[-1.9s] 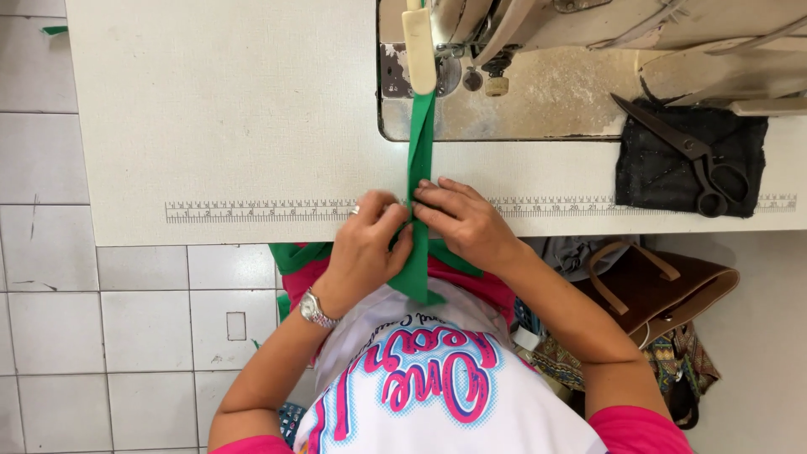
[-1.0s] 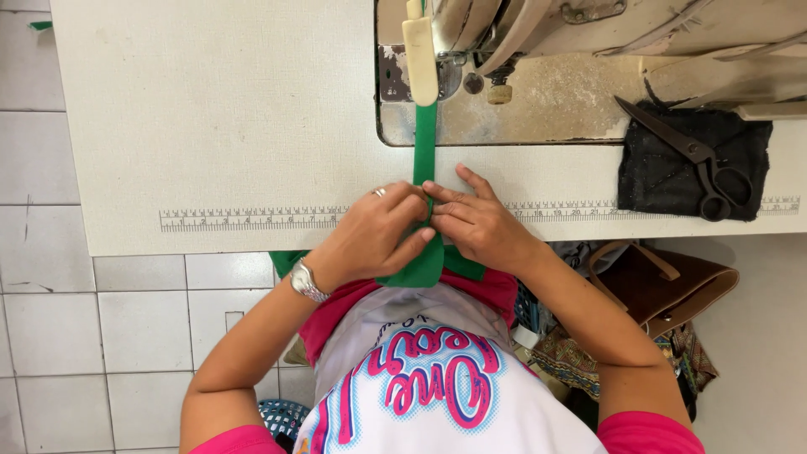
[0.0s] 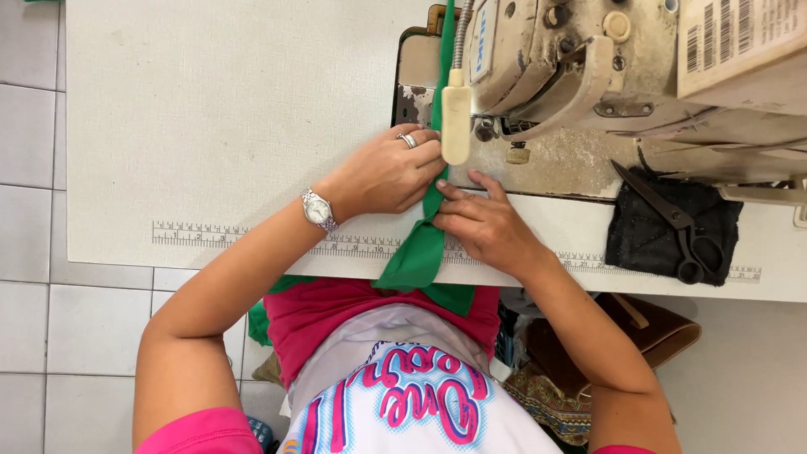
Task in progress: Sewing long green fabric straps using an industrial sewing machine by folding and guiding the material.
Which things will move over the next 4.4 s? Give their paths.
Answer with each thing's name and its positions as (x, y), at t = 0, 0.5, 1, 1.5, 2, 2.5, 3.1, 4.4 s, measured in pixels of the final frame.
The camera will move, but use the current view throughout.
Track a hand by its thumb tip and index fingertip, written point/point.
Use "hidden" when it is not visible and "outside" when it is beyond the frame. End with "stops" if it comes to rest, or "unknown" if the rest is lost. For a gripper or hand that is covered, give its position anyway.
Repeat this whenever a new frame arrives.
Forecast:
green fabric strap: (434, 199) (428, 185) (432, 211) (448, 224) (429, 232) (437, 213) (436, 209) (440, 205)
left hand: (436, 178)/(443, 164) (431, 154)/(439, 144) (435, 220)/(415, 203) (448, 256)/(450, 247) (425, 275)/(412, 251) (427, 287)/(428, 276) (429, 300)/(437, 267) (442, 169)/(450, 163)
right hand: (441, 223)/(433, 224) (442, 188)/(432, 189) (445, 174)/(431, 172) (457, 229)/(464, 212) (433, 293)/(421, 287) (435, 286)/(429, 287) (454, 286)/(438, 279) (469, 217)/(443, 212)

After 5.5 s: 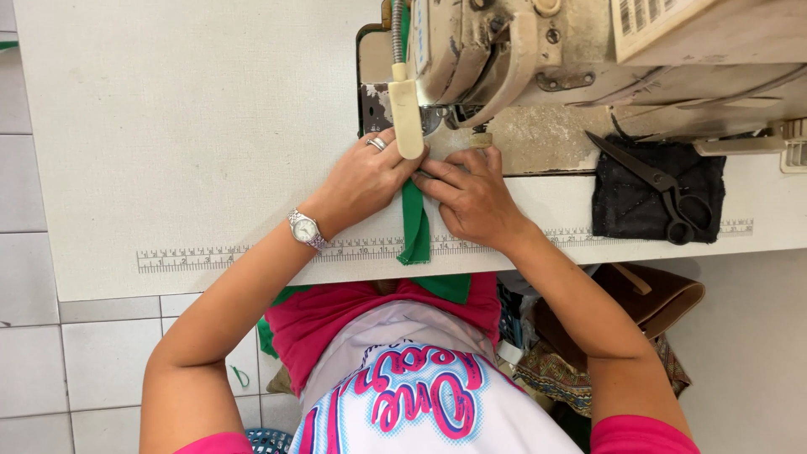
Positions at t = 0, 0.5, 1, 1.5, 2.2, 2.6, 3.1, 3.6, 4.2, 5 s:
green fabric strap: (412, 195) (412, 196) (417, 195) (434, 190) (419, 202) (422, 201) (418, 204) (417, 162) (416, 197) (415, 188)
left hand: (414, 160)/(425, 153) (410, 156)/(423, 149) (410, 158)/(425, 149) (415, 159)/(426, 154) (417, 179)/(421, 172) (421, 177)/(429, 173) (415, 189)/(423, 176) (416, 185)/(412, 186) (389, 220)/(380, 200) (407, 253)/(413, 244)
right hand: (443, 190)/(413, 180) (440, 192)/(412, 174) (428, 190)/(420, 188) (434, 184)/(434, 181) (430, 204)/(425, 199) (436, 202)/(433, 202) (436, 199)/(426, 196) (440, 205)/(422, 194) (446, 228)/(443, 207) (423, 250)/(414, 248)

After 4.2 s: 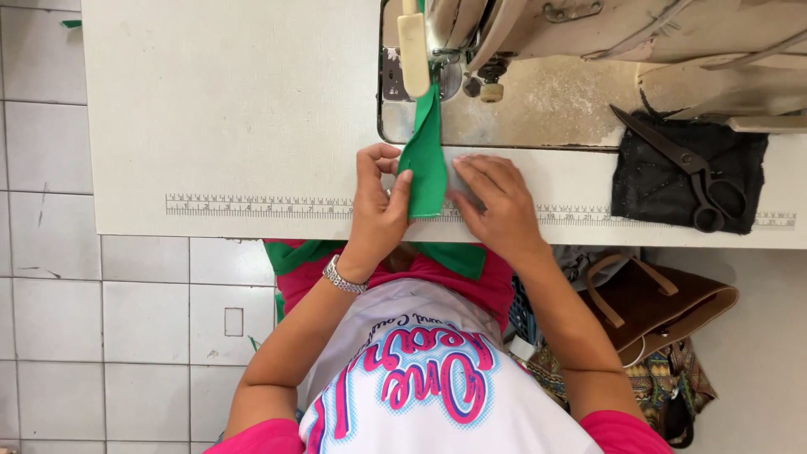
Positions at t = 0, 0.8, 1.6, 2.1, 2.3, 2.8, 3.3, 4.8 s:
green fabric strap: (425, 151) (425, 143) (426, 129) (427, 133) (427, 134) (423, 130) (419, 147) (425, 123)
left hand: (397, 172)/(389, 153) (414, 210)/(419, 201) (417, 210)/(423, 199) (418, 110)/(427, 104) (427, 107)/(437, 96) (422, 108)/(427, 105) (424, 105)/(429, 110) (416, 161)/(417, 147)
right hand: (453, 187)/(452, 163) (428, 204)/(419, 203) (427, 202)/(428, 207) (425, 200)/(427, 208) (424, 200)/(426, 206) (419, 185)/(420, 190) (420, 166)/(414, 170) (432, 179)/(423, 156)

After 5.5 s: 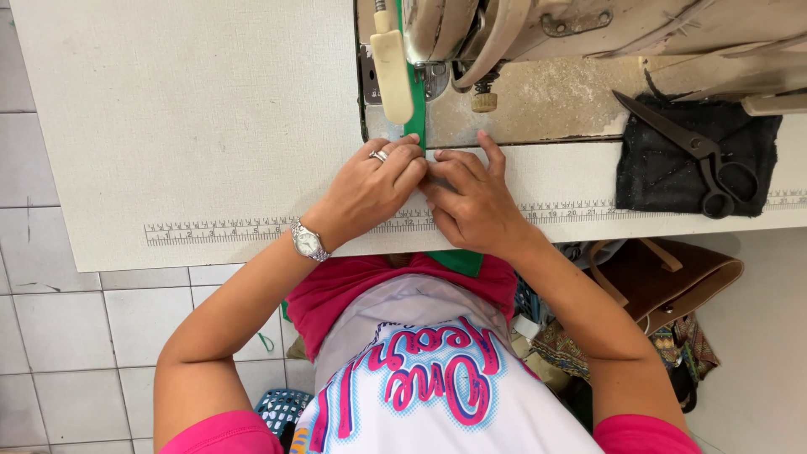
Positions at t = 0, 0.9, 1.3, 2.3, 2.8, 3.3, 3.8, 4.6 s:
green fabric strap: (415, 107) outside outside (405, 12) outside (380, 1) outside outside
left hand: (421, 167)/(424, 162) (419, 132)/(414, 132) (413, 118)/(409, 121) (412, 115)/(407, 111) (403, 118)/(412, 104) (357, 51)/(358, 30) outside outside
right hand: (430, 198)/(421, 187) (432, 159)/(422, 151) (427, 149)/(417, 131) (426, 144)/(416, 124) (420, 147)/(421, 124) (451, 124)/(451, 105) (463, 104)/(459, 91) (447, 157)/(443, 143)

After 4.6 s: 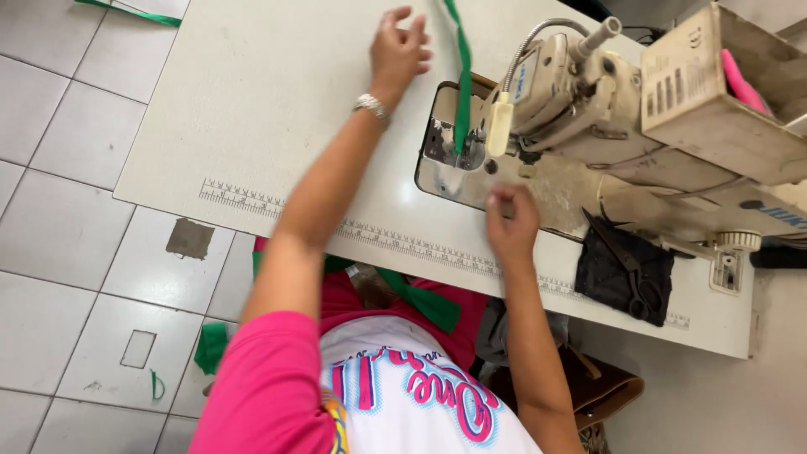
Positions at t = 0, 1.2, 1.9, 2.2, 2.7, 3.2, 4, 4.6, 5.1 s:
green fabric strap: (378, 280) (454, 359) (427, 417) (416, 330) (487, 276) (430, 287) (467, 305) (451, 316) (464, 307)
black metal scissors: (628, 264) (628, 264) (628, 264) (628, 264) (628, 264) (628, 264) (628, 264) (610, 255) (526, 318)
left hand: (427, 24)/(417, 19) (200, 289)/(188, 279) outside (379, 348)/(396, 325) (391, 297)/(367, 296) (125, 329)/(130, 319) (489, 328)/(484, 275) (439, 310)/(435, 319) (460, 332)/(451, 329)

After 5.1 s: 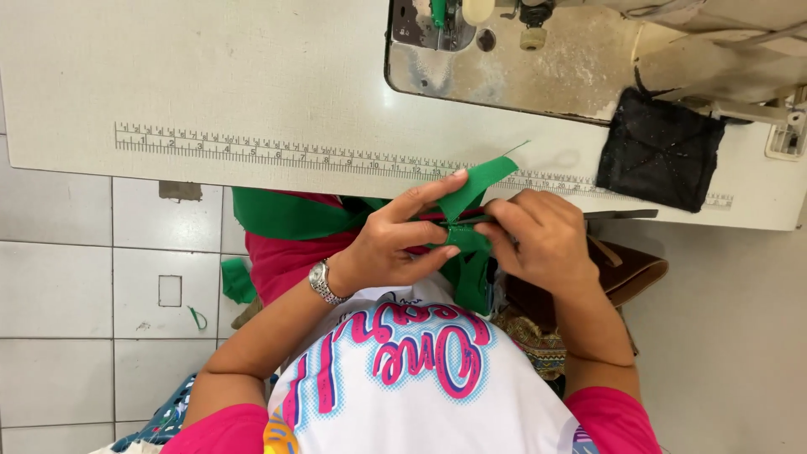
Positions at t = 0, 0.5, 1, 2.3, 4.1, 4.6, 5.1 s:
green fabric strap: (464, 214) (471, 202) (490, 206) (443, 191) (396, 161) (357, 127) (452, 134)
black metal scissors: (542, 217) (556, 210) (554, 218) (661, 146) stops
left hand: (458, 250)/(448, 246) (469, 242)/(478, 229) (474, 231)/(495, 230) (373, 118)/(362, 109) (312, 54)/(319, 61) unknown
right hand: (478, 224)/(487, 208) (515, 214)/(511, 199) (510, 225)/(514, 207) (538, 191)/(543, 157) (461, 211)/(466, 183) (465, 229)/(473, 214) (627, 240)/(652, 233)

